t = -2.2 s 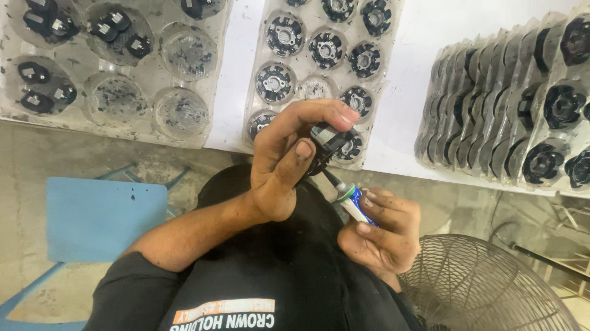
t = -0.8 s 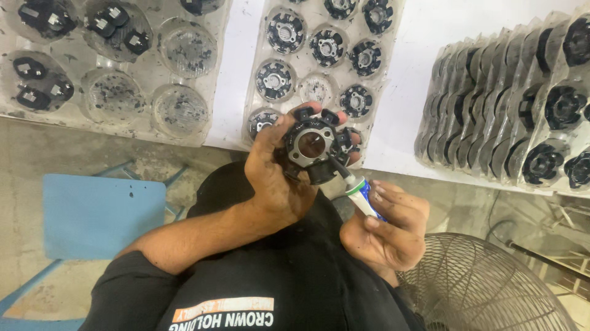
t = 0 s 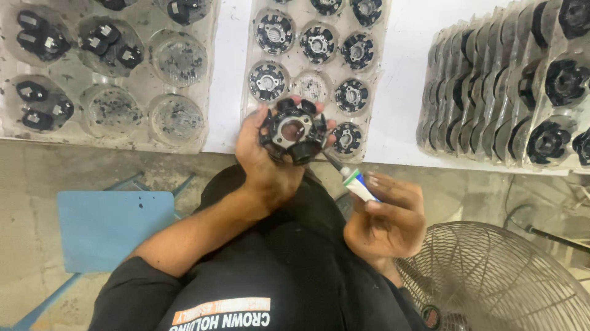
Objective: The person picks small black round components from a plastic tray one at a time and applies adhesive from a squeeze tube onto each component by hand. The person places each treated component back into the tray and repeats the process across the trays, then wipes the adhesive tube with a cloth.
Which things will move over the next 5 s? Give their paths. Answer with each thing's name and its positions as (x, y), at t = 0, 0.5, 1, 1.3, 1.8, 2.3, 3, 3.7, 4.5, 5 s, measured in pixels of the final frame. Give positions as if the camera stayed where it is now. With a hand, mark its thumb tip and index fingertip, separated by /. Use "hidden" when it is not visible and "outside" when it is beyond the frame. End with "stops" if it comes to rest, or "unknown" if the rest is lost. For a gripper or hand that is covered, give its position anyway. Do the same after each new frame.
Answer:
adhesive squeeze tube: (358, 186) (381, 197) (418, 179) (439, 158) (441, 136) (435, 131) (442, 139) (448, 139) (457, 144) (471, 183)
black round stator component: (293, 131) (291, 109) (316, 89) (320, 88) stops
black round stator component: hidden (303, 132) (303, 132) (303, 132) (303, 132) (303, 132) (303, 133) (327, 138) (353, 101) (396, 134)
left hand: (260, 110)/(297, 104) (279, 88)/(286, 90) (310, 64)/(311, 61) (314, 86)/(321, 74) (307, 124)/(312, 114) (320, 125)/(327, 117) (312, 139)/(310, 130) (354, 147)/(338, 137) (340, 110)/(374, 67) (434, 165)/(439, 115)
right hand: (360, 189)/(381, 204) (375, 203)/(399, 216) (414, 185)/(440, 193) (435, 165)/(465, 170) (437, 144)/(468, 144) (429, 138)/(461, 136) (436, 146)/(469, 148) (450, 147)/(478, 144) (466, 151)/(480, 141) (468, 192)/(505, 196)

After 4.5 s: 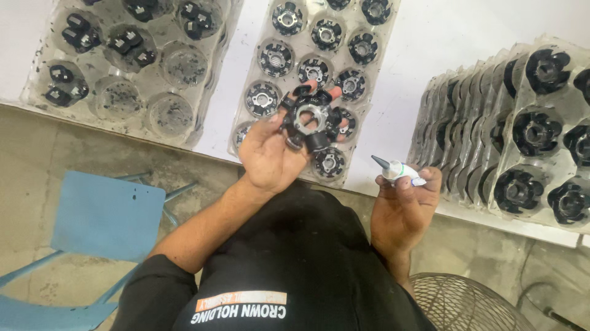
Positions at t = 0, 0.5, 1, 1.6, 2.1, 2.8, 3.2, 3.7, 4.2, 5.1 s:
adhesive squeeze tube: (402, 172) (391, 203) (367, 205) (366, 203) (375, 191) (373, 179) (377, 167) (397, 171) (413, 178) (368, 157)
black round stator component: (311, 119) (318, 143) (322, 151) (320, 142) (312, 132) (320, 125) (314, 119) (293, 155) stops
black round stator component: (329, 163) (329, 163) (329, 163) (329, 163) (329, 163) (329, 163) (329, 163) (329, 163) (330, 168) (334, 113)
left hand: (276, 115)/(315, 85) (305, 156)/(326, 118) (309, 164)/(332, 133) (304, 141)/(326, 120) (274, 107)/(313, 90) (286, 97)/(323, 95) (281, 97)/(313, 96) (289, 148)/(296, 144) (328, 188)/(327, 168) (311, 103)/(334, 81)
right hand: (409, 179)/(424, 172) (388, 212)/(419, 219) (367, 203)/(389, 224) (362, 202)/(377, 220) (374, 190)/(392, 208) (368, 183)/(386, 195) (375, 170)/(398, 181) (389, 176)/(417, 186) (404, 184)/(434, 194) (376, 164)/(390, 157)

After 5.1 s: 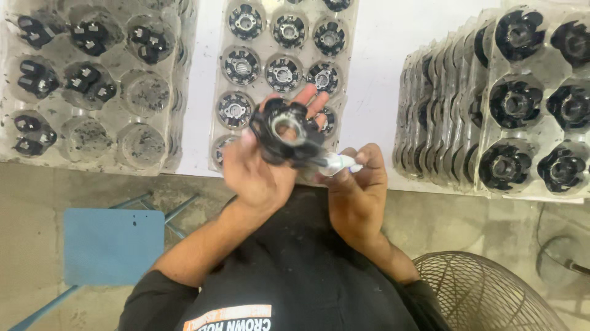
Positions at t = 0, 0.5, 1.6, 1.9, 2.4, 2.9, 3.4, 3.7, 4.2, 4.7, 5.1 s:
adhesive squeeze tube: (337, 164) (359, 200) (349, 210) (348, 206) (354, 195) (352, 194) (373, 196) (410, 193) (415, 191) (401, 176) (402, 167)
black round stator component: (287, 131) hidden (250, 151) (271, 146) (290, 150) (294, 150) (297, 139) (310, 157) (312, 166) stops
left hand: (257, 129)/(282, 97) (252, 155)/(305, 133) (263, 149)/(306, 134) (247, 125)/(291, 118) (259, 129)/(295, 117) (262, 126)/(299, 120) (264, 122)/(295, 120) (307, 135)/(315, 134) (302, 130)/(319, 118) (260, 151)/(251, 130) (208, 147)/(178, 132)
right hand: (346, 171)/(360, 160) (357, 201)/(383, 216) (337, 235)/(360, 231) (343, 221)/(360, 223) (353, 201)/(367, 213) (353, 203)/(365, 211) (376, 203)/(392, 209) (402, 192)/(432, 213) (406, 191)/(437, 210) (394, 178)/(422, 192) (397, 169)/(426, 181)

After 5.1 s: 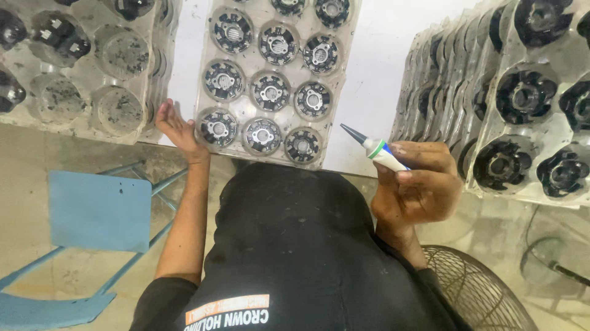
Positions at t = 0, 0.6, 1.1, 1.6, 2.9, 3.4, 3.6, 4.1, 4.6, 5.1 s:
adhesive squeeze tube: (384, 155) (398, 155) (387, 178) (364, 195) (286, 218) (275, 211) (273, 209) (274, 207) (280, 203) (284, 202)
black round stator component: (313, 100) (313, 100) (313, 101) (306, 117) outside outside outside outside (67, 141) (104, 143)
left hand: (192, 118)/(160, 99) (231, 137)/(194, 113) (310, 121)/(313, 103) (315, 124)/(309, 114) (135, 183)/(210, 138) (138, 154)/(202, 126) (140, 142)/(201, 119) (137, 99)/(190, 78) (172, 98)/(220, 91) (185, 98)/(236, 96)
right hand: (379, 158)/(409, 173) (392, 156)/(423, 170) (379, 181)/(406, 201) (359, 198)/(378, 217) (286, 223)/(290, 240) (275, 212)/(277, 234) (277, 208)/(279, 232) (275, 205)/(282, 231) (281, 201)/(281, 226) (288, 211)/(290, 225)

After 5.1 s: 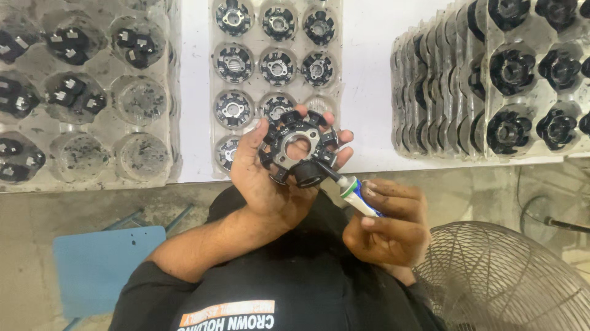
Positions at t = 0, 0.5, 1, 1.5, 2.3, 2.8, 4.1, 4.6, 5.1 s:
adhesive squeeze tube: (358, 198) (421, 188) (431, 185) (405, 157) (359, 156) (357, 177) (365, 175) (364, 178) (361, 177)
black round stator component: (299, 147) (308, 107) (326, 114) (323, 107) stops
black round stator component: (234, 63) (234, 63) (234, 63) (235, 63) (266, 96) (303, 123) (301, 115) (309, 122) (310, 126)
left hand: (258, 119)/(303, 109) (272, 95)/(301, 92) (320, 111)/(325, 107) (250, 76)/(230, 66) (238, 105)/(267, 56) (270, 133)/(314, 106) (257, 95)/(297, 78) (268, 96)/(313, 94) (269, 95)/(314, 96)
right hand: (359, 206)/(374, 215) (413, 189)/(444, 204) (422, 185)/(451, 198) (400, 164)/(424, 165) (353, 161)/(383, 161) (366, 176)/(379, 190) (367, 177)/(383, 190) (354, 187)/(377, 196) (362, 186)/(376, 191)

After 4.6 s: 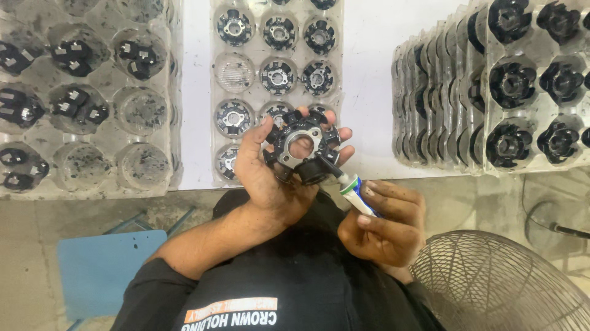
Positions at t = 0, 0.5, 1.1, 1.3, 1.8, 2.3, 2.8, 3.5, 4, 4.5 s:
adhesive squeeze tube: (358, 196) (355, 196) (382, 176) (382, 177) (398, 172) (414, 163) (362, 200) (352, 226) (355, 234) (368, 235)
black round stator component: (301, 145) (302, 148) (228, 78) (239, 73) stops
black round stator component: (233, 27) (233, 27) (233, 27) (233, 27) (238, 24) (302, 90) (316, 156) (302, 209) (294, 224) (289, 191)
left hand: (262, 116)/(308, 114) (263, 115)/(309, 116) (206, 52)/(212, 52) (236, 49)/(235, 49) (254, 33)/(233, 20) (286, 114)/(275, 71) (288, 158)/(322, 127) (287, 190)/(318, 157) (278, 191)/(313, 163) (247, 150)/(302, 139)
right hand: (348, 205)/(370, 215) (356, 204)/(369, 211) (379, 179)/(396, 189) (378, 181)/(396, 189) (391, 177)/(409, 185) (408, 174)/(430, 178) (364, 195)/(387, 214) (348, 234)/(366, 245) (360, 232)/(368, 253) (362, 228)/(380, 252)

